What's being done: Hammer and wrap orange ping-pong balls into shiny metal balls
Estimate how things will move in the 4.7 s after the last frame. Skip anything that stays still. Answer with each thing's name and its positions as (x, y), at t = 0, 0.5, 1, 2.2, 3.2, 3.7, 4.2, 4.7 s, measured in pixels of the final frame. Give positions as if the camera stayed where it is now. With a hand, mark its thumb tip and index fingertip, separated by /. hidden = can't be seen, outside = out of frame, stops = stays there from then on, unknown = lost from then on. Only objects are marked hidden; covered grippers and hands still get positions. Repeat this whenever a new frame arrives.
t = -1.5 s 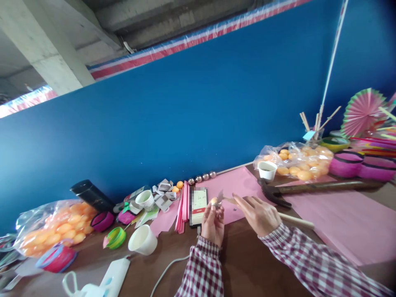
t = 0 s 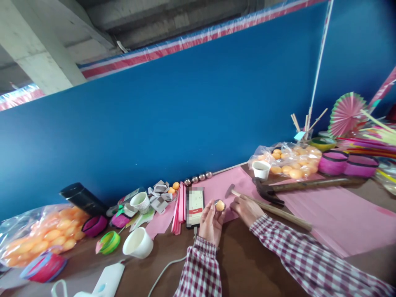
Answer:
left hand: (214, 206)/(214, 201) (215, 206)/(214, 200) (215, 206)/(215, 201) (220, 207)/(219, 201) (224, 209)/(221, 200) stops

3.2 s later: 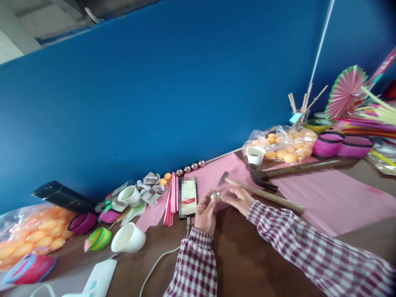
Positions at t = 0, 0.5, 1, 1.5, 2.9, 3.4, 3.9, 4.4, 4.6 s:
left hand: (216, 199)/(213, 189) (217, 199)/(213, 190) (217, 199)/(213, 190) (216, 200)/(213, 190) (218, 200)/(215, 190) (215, 198)/(213, 192) (212, 197)/(213, 193) (214, 197)/(214, 191) (204, 196)/(206, 190)
right hand: (221, 197)/(222, 198) (221, 197)/(222, 199) (220, 198)/(219, 199) (221, 199)/(219, 199) (221, 198)/(218, 192) (219, 204)/(216, 192) (221, 201)/(215, 192) (222, 201)/(215, 190) (229, 193)/(222, 181)

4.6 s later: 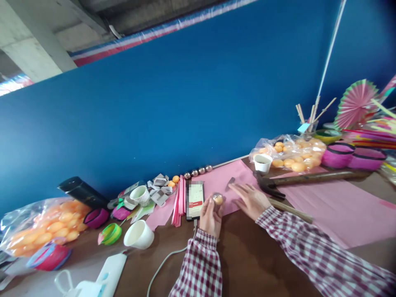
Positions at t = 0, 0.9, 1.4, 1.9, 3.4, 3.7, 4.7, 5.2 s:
small wooden-handled hammer: (270, 201) (256, 199) (259, 200) (258, 200) (256, 203) (256, 203) (261, 203) (262, 200)
orange ball with metal shell: (218, 199) (215, 199) (216, 199) (214, 197) stops

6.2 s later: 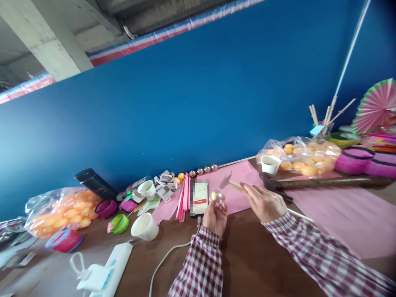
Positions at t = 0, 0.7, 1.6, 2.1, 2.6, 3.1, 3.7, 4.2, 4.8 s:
small wooden-handled hammer: (268, 201) (267, 204) (269, 202) (274, 203) (274, 208) (271, 205) stops
orange ball with metal shell: (216, 196) (219, 199) (219, 197) (228, 203) (229, 203) (230, 201) (232, 200) stops
left hand: (213, 198)/(218, 195) (214, 197)/(214, 191) (218, 198)/(216, 191) (222, 202)/(223, 198) (223, 200)/(225, 196) (225, 200)/(227, 198) (224, 203)/(222, 196) (225, 202)/(224, 198) (228, 203)/(228, 198)
right hand: (244, 192)/(240, 185) (244, 193)/(240, 186) (246, 191)/(241, 185) (251, 194)/(246, 190) (253, 196)/(247, 193) (233, 208)/(229, 191) (233, 206)/(232, 192) (243, 210)/(240, 201) (242, 211)/(240, 210)

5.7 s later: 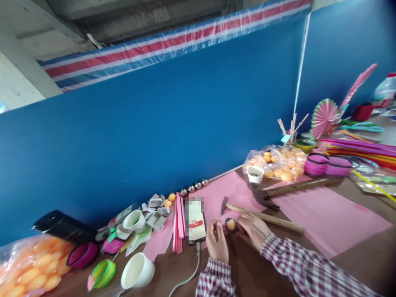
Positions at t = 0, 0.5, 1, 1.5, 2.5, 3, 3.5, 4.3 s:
small wooden-handled hammer: (263, 217) (263, 217) (270, 222) (296, 229) (288, 206) (285, 198) stops
small white cup: (255, 175) (255, 175) (255, 175) (255, 175) (255, 175) (250, 175) (245, 176) (232, 201)
pile of small metal beads: hidden hidden hidden hidden hidden hidden (245, 177) (228, 206)
left hand: (220, 222)/(222, 223) (219, 221)/(222, 222) (234, 227)/(226, 216) (232, 226)/(226, 216) stops
right hand: (239, 231)/(243, 232) (245, 222)/(242, 218) (262, 217)/(255, 214) (284, 223)/(276, 217) (283, 201)/(278, 196) unknown

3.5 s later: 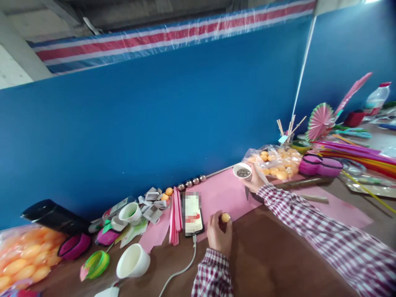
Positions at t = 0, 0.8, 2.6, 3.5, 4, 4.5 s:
orange ball with metal shell: (225, 217) (224, 217) (214, 213) (205, 215) stops
small white cup: (243, 172) (229, 197) (257, 173) stops
pile of small metal beads: (243, 173) (226, 200) (223, 206) (218, 210) (220, 207) (223, 208)
left hand: (228, 221)/(222, 211) (227, 220)/(220, 211) (215, 215)/(209, 209) (204, 216)/(202, 212) stops
right hand: (240, 180)/(241, 166) (235, 201)/(221, 192) (255, 178)/(255, 168) (215, 215)/(214, 216) (214, 198)/(215, 195) (223, 201)/(222, 202)

